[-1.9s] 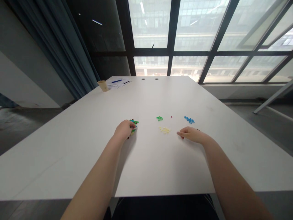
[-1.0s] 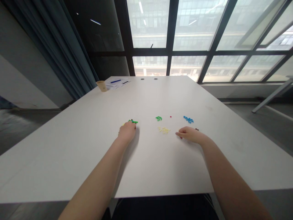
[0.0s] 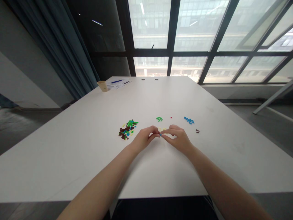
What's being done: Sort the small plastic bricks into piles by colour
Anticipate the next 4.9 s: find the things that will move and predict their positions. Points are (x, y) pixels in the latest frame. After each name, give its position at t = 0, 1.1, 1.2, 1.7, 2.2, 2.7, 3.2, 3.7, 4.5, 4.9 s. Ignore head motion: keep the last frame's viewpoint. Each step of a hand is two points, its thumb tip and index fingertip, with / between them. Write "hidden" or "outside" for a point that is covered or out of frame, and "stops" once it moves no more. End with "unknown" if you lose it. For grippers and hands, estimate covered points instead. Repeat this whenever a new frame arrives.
small blue brick: (160, 134) (191, 116) (196, 119) (194, 123) hidden hidden hidden hidden hidden hidden
small blue brick: hidden hidden hidden hidden hidden hidden (145, 125) (159, 131) (162, 132) (171, 128)
left hand: (159, 135)/(158, 135) (158, 134)/(156, 138) (157, 134)/(156, 138) (157, 134)/(155, 137) (133, 125)/(136, 125) (135, 127)/(137, 127) (145, 125)/(145, 125) (160, 133)/(158, 132) (161, 133)/(160, 134) (164, 143)/(163, 144)
right hand: (163, 135)/(161, 134) (192, 117)/(192, 117) (198, 119)/(197, 119) (195, 123)/(196, 123) (173, 141)/(182, 145) (174, 141)/(183, 141) (173, 140)/(182, 140) (164, 136)/(163, 134) (166, 133)/(163, 133) (175, 129)/(172, 130)

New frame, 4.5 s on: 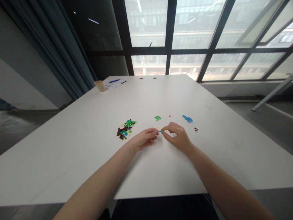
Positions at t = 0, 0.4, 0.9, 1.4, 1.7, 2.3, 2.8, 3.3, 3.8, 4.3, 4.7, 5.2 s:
small blue brick: (160, 131) (169, 127) (196, 118) (194, 121) stops
long green brick: (134, 122) (134, 122) (134, 122) (134, 122) (134, 122) (134, 123) (135, 124) (156, 128) (160, 130) (161, 134) (161, 132) (164, 125)
left hand: (159, 132)/(158, 133) (162, 142)/(162, 143) (162, 141)/(162, 143) (162, 142)/(162, 144) (154, 131)/(154, 133) (135, 123)/(137, 121) (135, 124)/(137, 124) (155, 127)/(151, 128) (157, 133)/(158, 127) (159, 136)/(161, 126) (162, 143)/(165, 134) (164, 154)/(164, 151)
right hand: (165, 132)/(162, 133) (172, 128)/(170, 129) (197, 118)/(197, 119) (195, 122)/(195, 122) (195, 112)/(190, 115) (168, 143)/(176, 144) (168, 143)/(175, 147) (168, 142)/(175, 146) (167, 130)/(172, 136) (166, 134)/(162, 131) (166, 133)/(164, 132) (168, 126)/(166, 125)

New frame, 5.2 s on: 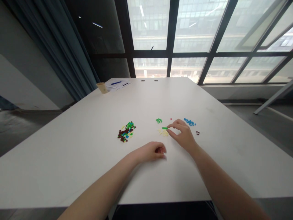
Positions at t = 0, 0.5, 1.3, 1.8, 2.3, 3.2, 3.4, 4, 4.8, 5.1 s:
long green brick: (165, 128) (161, 123) (159, 123) (159, 123) hidden hidden hidden hidden hidden hidden
small brown brick: hidden hidden hidden hidden (142, 128) (162, 140) (162, 140) (166, 136) (190, 125) (200, 133)
left hand: (165, 158)/(165, 155) (165, 159)/(165, 155) (136, 126)/(139, 125) (135, 127)/(136, 128) (143, 128)/(143, 127) (161, 141)/(162, 139) (162, 142)/(163, 141) (165, 149)/(165, 151) (164, 152)/(165, 155) (164, 153)/(164, 155)
right hand: (169, 129)/(167, 128) (164, 123)/(163, 123) (171, 143)/(178, 145) (171, 146)/(179, 148) (171, 146)/(179, 149) (167, 140)/(164, 138) (166, 142)/(162, 140) (169, 137)/(167, 137) (191, 126)/(190, 125) (201, 135)/(201, 134)

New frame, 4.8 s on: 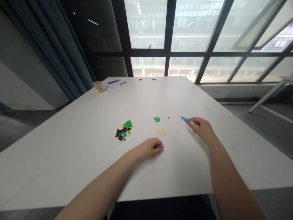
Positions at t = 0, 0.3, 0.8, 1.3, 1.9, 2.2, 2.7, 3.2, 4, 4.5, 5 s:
small brown brick: (187, 122) (197, 131) stops
small brown brick: hidden hidden hidden hidden hidden hidden (131, 123) (155, 131) (159, 137) (161, 136) (168, 130)
left hand: (162, 149)/(162, 152) (162, 150)/(162, 152) (161, 150)/(163, 152) (161, 151)/(163, 152) (124, 122)/(127, 121) (131, 125)/(131, 125) (132, 124)/(132, 124) (156, 132)/(157, 131) (161, 136)/(163, 136) (162, 137)/(162, 137) (166, 148)/(162, 151)
right hand: (188, 124)/(187, 122) (197, 132)/(197, 132) (198, 132)/(198, 131) (175, 143)/(182, 144) (174, 142)/(182, 143) (174, 141)/(182, 142) (173, 141)/(182, 143) (173, 141)/(181, 143) (163, 140)/(160, 136) (164, 138)/(161, 137) (170, 132)/(168, 130)

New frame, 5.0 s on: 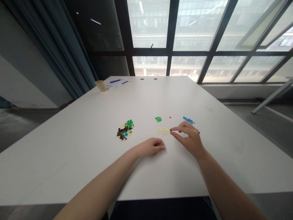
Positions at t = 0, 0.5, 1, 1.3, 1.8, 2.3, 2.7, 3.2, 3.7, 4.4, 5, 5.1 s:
small brown brick: (171, 130) (202, 129) (200, 130) stops
small green brick: hidden hidden hidden hidden hidden hidden hidden hidden (134, 123) (153, 127) (157, 130) (158, 131)
left hand: (168, 149)/(164, 151) (167, 149)/(163, 152) (168, 149)/(163, 152) (167, 149)/(164, 152) (167, 148)/(165, 150) (127, 122)/(131, 122) (130, 123)/(133, 125) (133, 125)/(133, 125) (133, 123)/(134, 124) (153, 127)/(153, 129) (157, 131)/(156, 133) (158, 132)/(157, 134)
right hand: (172, 132)/(170, 131) (204, 130)/(204, 129) (201, 132)/(200, 131) (201, 125)/(201, 125) (170, 149)/(174, 154) (171, 147)/(175, 153) (171, 147)/(175, 153) (171, 147)/(175, 153) (171, 147)/(175, 153) (171, 147)/(175, 153) (169, 139)/(171, 143) (168, 136)/(167, 136)

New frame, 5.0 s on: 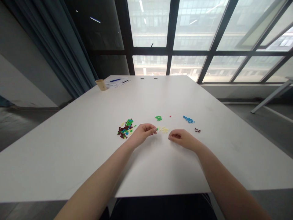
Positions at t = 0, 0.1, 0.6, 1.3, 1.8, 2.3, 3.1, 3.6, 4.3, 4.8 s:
small green brick: (157, 129) (158, 130) (161, 128) (161, 116) hidden hidden hidden hidden hidden hidden
small green brick: (136, 126) (136, 126) (136, 126) (136, 126) (136, 126) (143, 128) (159, 132) (162, 137) (163, 141) (168, 133)
left hand: (157, 129)/(157, 131) (158, 130)/(157, 132) (158, 130)/(158, 134) (149, 125)/(150, 128) (133, 124)/(136, 123) (135, 125)/(137, 127) (160, 134)/(158, 131) (163, 139)/(159, 137) (164, 142)/(160, 138) (154, 134)/(154, 134)
right hand: (169, 138)/(171, 142) (168, 134)/(167, 135) (162, 128)/(160, 127) (163, 116)/(161, 117) (168, 146)/(176, 149) (168, 146)/(176, 149) (168, 146)/(176, 150) (167, 142)/(171, 146) (165, 142)/(164, 141) (170, 135)/(166, 134)

